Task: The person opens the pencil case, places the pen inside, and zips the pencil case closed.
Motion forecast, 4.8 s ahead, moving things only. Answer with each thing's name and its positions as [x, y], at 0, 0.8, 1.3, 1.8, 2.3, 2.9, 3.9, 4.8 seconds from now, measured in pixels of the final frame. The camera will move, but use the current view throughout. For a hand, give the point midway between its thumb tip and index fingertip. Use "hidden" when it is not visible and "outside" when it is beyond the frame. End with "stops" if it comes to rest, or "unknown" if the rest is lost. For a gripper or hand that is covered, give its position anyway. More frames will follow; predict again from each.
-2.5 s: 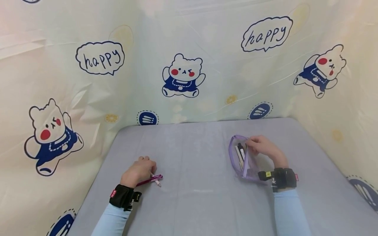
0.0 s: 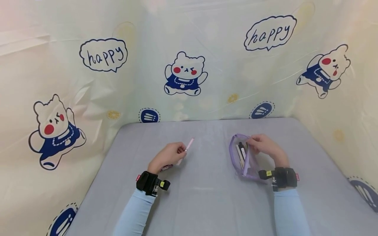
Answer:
light pink pen: [185, 151] [198, 147] [205, 146] [216, 142] [226, 147] [232, 150] [241, 152] hidden
left hand: [181, 154] [194, 149] [201, 147] [213, 143] [223, 147] [229, 150] [237, 154] [230, 149]

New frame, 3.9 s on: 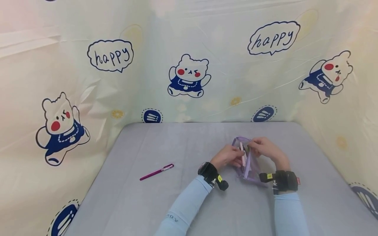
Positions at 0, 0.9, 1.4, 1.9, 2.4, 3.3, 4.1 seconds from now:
left hand: [239, 156] [232, 150] [223, 150] [211, 146] [198, 150] [169, 157] [158, 173]

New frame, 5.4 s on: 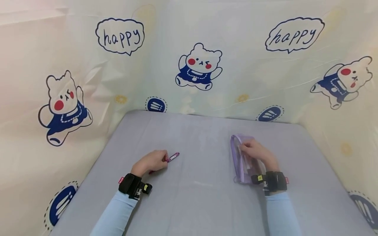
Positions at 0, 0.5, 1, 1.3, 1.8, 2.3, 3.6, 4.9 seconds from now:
magenta pen: [165, 163] [166, 158] [178, 152] [183, 149] [191, 143] [200, 143] [234, 149] [245, 156]
left hand: [161, 163] [162, 159] [172, 151] [178, 147] [185, 142] [194, 141] [229, 147] [240, 152]
right hand: [237, 150] [240, 150] [242, 149] [242, 149] [243, 148] [244, 148] stops

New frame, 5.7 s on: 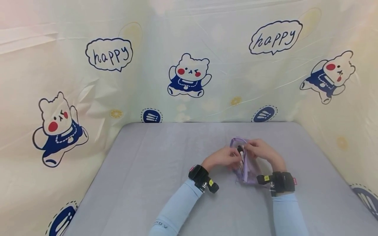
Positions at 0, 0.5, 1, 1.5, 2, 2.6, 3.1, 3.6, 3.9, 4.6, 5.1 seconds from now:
translucent purple pencil case: [248, 161] [247, 162] [247, 162] [244, 162] [244, 162] [243, 161] [243, 161] [243, 161] [244, 161] [242, 163] [239, 166]
left hand: [236, 160] [235, 178] [236, 179] [232, 177] [232, 179] [230, 179] [230, 180] [230, 175] [230, 173] [226, 164] [220, 154]
right hand: [241, 150] [241, 150] [241, 150] [237, 152] [241, 170] [240, 184] [242, 184] [241, 183] [241, 183] [239, 183] [233, 188]

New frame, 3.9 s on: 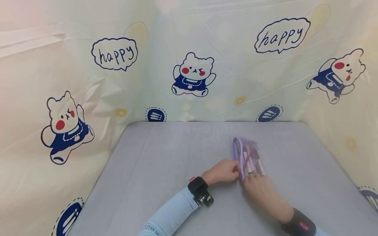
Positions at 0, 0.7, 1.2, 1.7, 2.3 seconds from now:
magenta pen: [248, 161] [245, 163] [242, 166] [236, 168] [233, 167]
translucent purple pencil case: [248, 161] [247, 163] [243, 166] [238, 169] [232, 168]
left hand: [234, 173] [230, 163] [224, 154] [216, 146] [211, 138]
right hand: [245, 183] [243, 184] [237, 188] [235, 195] [228, 193]

